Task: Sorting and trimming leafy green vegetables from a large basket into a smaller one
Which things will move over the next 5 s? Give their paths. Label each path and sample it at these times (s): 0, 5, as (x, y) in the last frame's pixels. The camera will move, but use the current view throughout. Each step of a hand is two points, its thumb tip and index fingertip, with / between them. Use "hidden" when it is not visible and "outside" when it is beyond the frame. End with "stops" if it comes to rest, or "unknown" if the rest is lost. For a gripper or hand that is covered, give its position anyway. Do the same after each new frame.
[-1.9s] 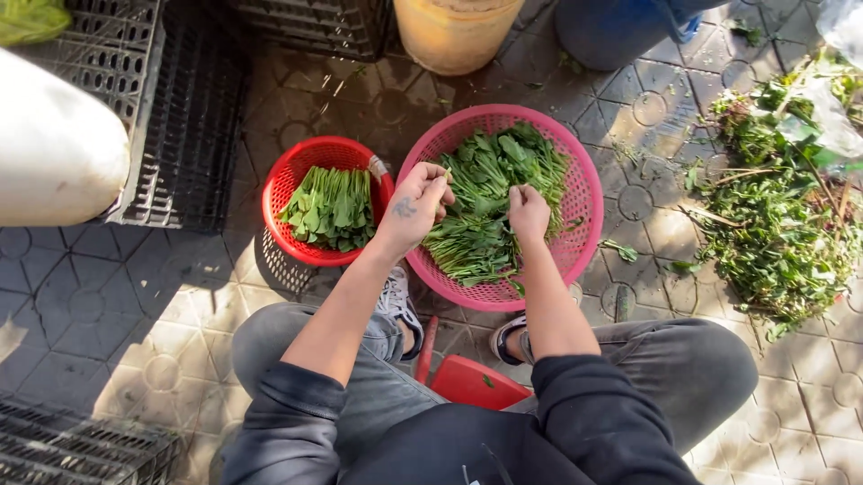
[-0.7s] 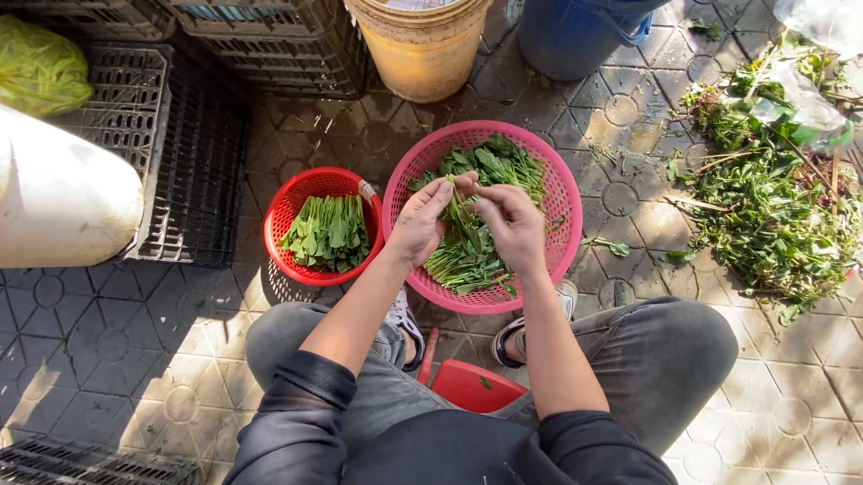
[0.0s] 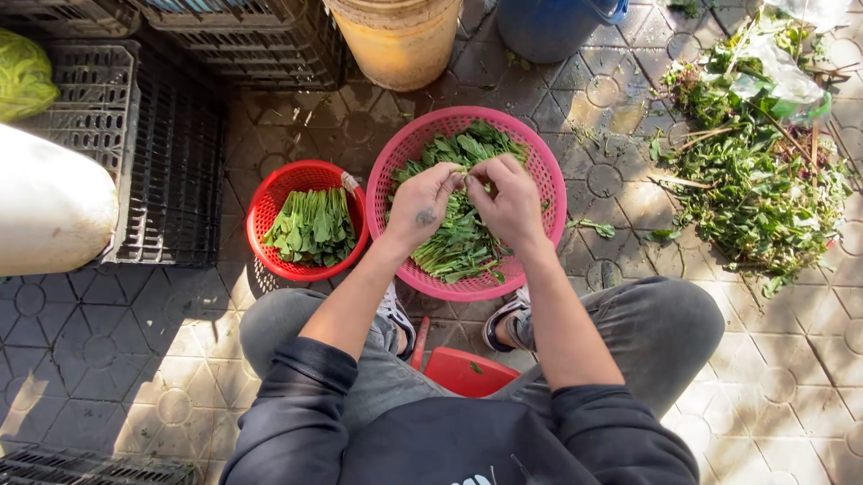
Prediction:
left hand: (456, 170)/(467, 175) (436, 183)/(435, 136)
right hand: (468, 176)/(470, 175) (425, 155)/(413, 149)

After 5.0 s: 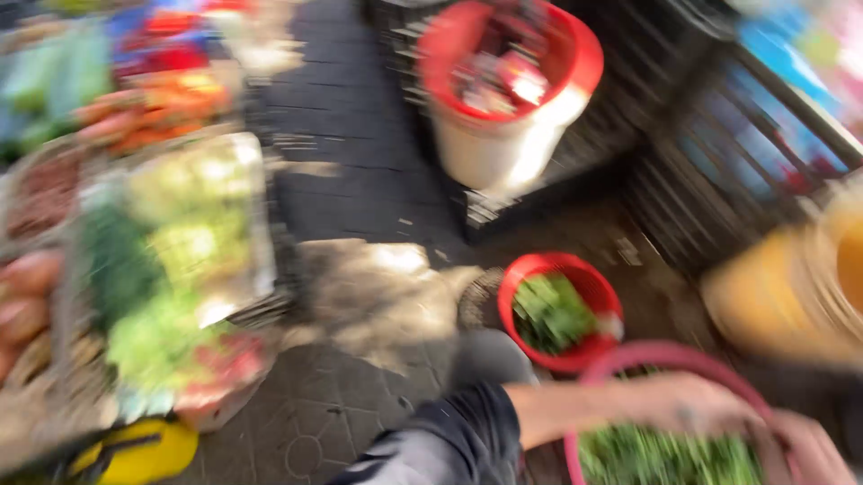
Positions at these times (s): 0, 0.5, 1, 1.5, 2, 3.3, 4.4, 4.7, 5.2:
bunch of leafy green stems: hidden (760, 413) (747, 385) (726, 462) (739, 451) (723, 437) outside (701, 471) (769, 371)
left hand: (730, 446)/(775, 424) (769, 412)/(776, 429) (755, 387)/(753, 404) (748, 457)/(743, 471) (753, 456)/(744, 471) (743, 443)/(738, 446) outside (680, 470)/(679, 473) (756, 404)/(797, 350)
right hand: (778, 439)/(775, 424) outside/(782, 476) (673, 448)/(678, 451) outside/(764, 478) (757, 458)/(775, 452) (733, 473)/(740, 460) outside/(690, 476) (756, 484)/(756, 472) (809, 369)/(814, 363)

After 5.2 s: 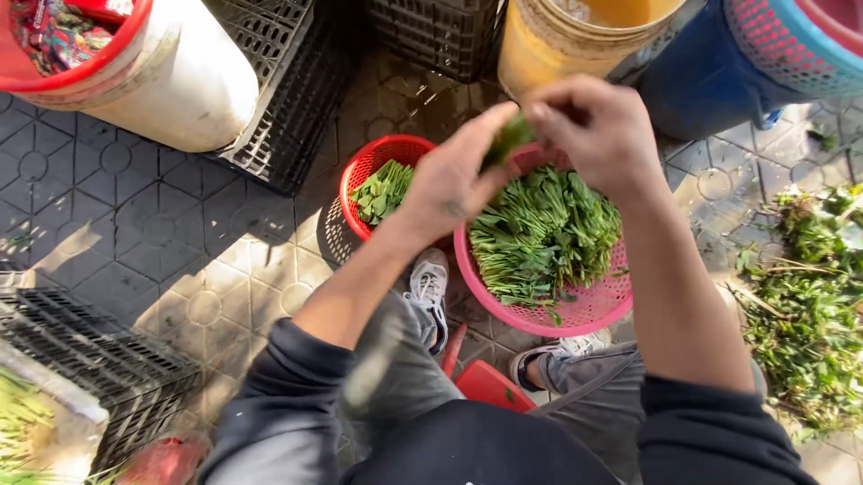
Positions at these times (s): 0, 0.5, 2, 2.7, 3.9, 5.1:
bunch of leafy green stems: (506, 140) (409, 200) (416, 194) (421, 192) (426, 200) (426, 197)
left hand: (519, 173)/(511, 105) (414, 199)/(403, 204) (418, 203)/(417, 186) (433, 219)/(426, 192) (436, 226)/(423, 195) (419, 187)/(411, 186)
right hand: (525, 114)/(524, 107) (431, 181)/(430, 172) (429, 193)/(431, 177) (444, 173)/(435, 163) (449, 248)/(448, 230) (565, 226)/(572, 218)

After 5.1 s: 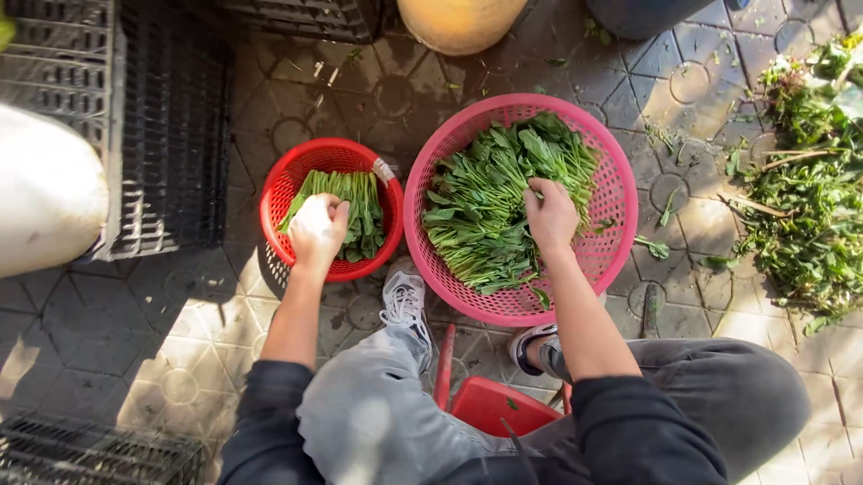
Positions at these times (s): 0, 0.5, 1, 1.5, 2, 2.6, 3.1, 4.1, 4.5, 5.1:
bunch of leafy green stems: (519, 202) (522, 195) (557, 253) (468, 255) (415, 240) (523, 281) (521, 271) (467, 231) (453, 217) (488, 187)
left hand: (346, 205)/(337, 205) (417, 287)/(409, 254) (561, 260)/(562, 243) (470, 249)/(489, 238) (413, 235)/(437, 235) (536, 270)/(544, 277) (532, 256)/(539, 268) (474, 229)/(481, 224) (475, 228)/(490, 222) (506, 193)/(517, 176)
right hand: (524, 196)/(530, 184) (535, 200)/(542, 185) (575, 252)/(577, 245) (545, 217)/(544, 205) (519, 198)/(530, 192) (548, 281)/(545, 260) (558, 241)/(556, 219) (546, 203)/(549, 184) (511, 173)/(512, 172) unknown

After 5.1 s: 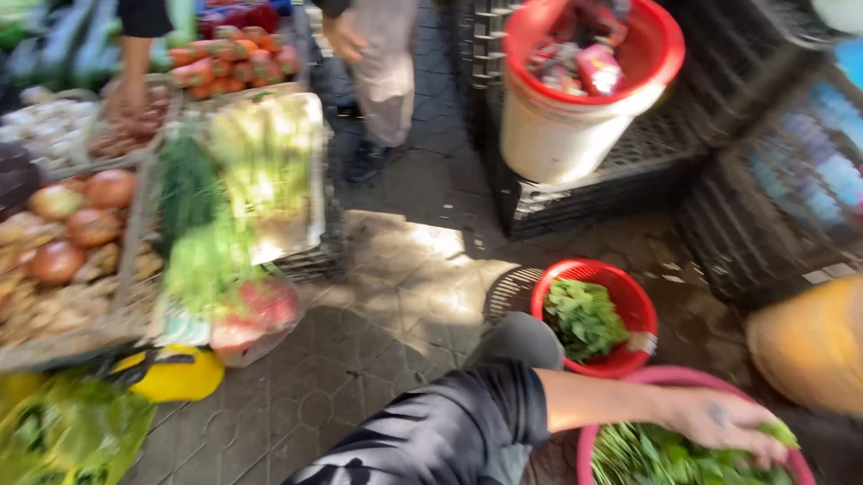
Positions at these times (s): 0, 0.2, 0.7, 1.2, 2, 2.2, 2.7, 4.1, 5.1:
bunch of leafy green stems: (773, 436) (777, 455) outside outside outside outside (813, 480) outside (584, 286)
left hand: (790, 455)/(800, 461) (776, 459)/(776, 471) outside outside (682, 461)/(696, 434) outside/(818, 466) (759, 480)/(784, 454) outside/(803, 475) (591, 292)/(578, 280)

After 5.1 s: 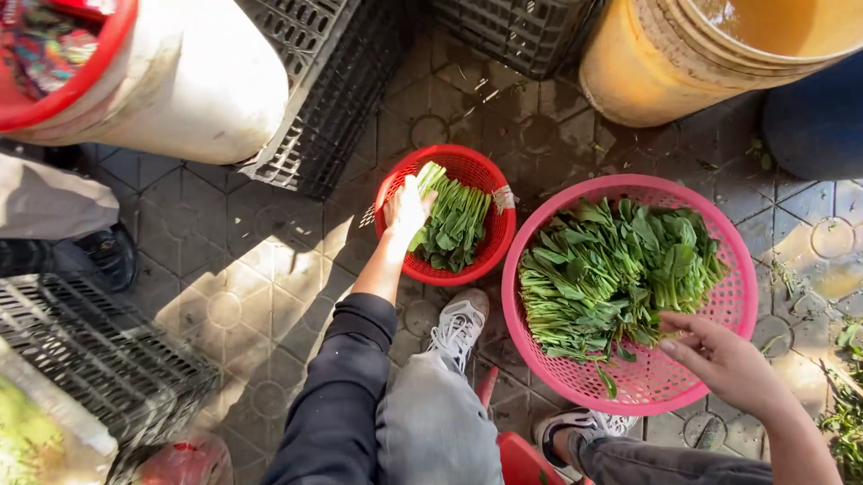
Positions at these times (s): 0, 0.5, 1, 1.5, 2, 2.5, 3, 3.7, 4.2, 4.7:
bunch of leafy green stems: hidden hidden hidden hidden hidden (580, 289) (598, 285) (569, 275) (595, 317) (573, 317)
left hand: (434, 192)/(414, 189) (447, 193)/(423, 184) (427, 196)/(424, 181) (442, 188)/(433, 185) (444, 175)/(432, 164) (554, 386)/(547, 337) (589, 300)/(593, 276) (587, 268)/(604, 236) (639, 324)/(636, 316) (618, 298)/(627, 291)
right hand: (664, 348)/(658, 316) (577, 308)/(575, 288) (451, 240)/(456, 213) (535, 306)/(535, 286) (622, 328)/(631, 318) (574, 294)/(588, 288) (630, 296)/(637, 290) (588, 305)/(600, 304) (652, 351)/(644, 334) (660, 363)/(660, 347)

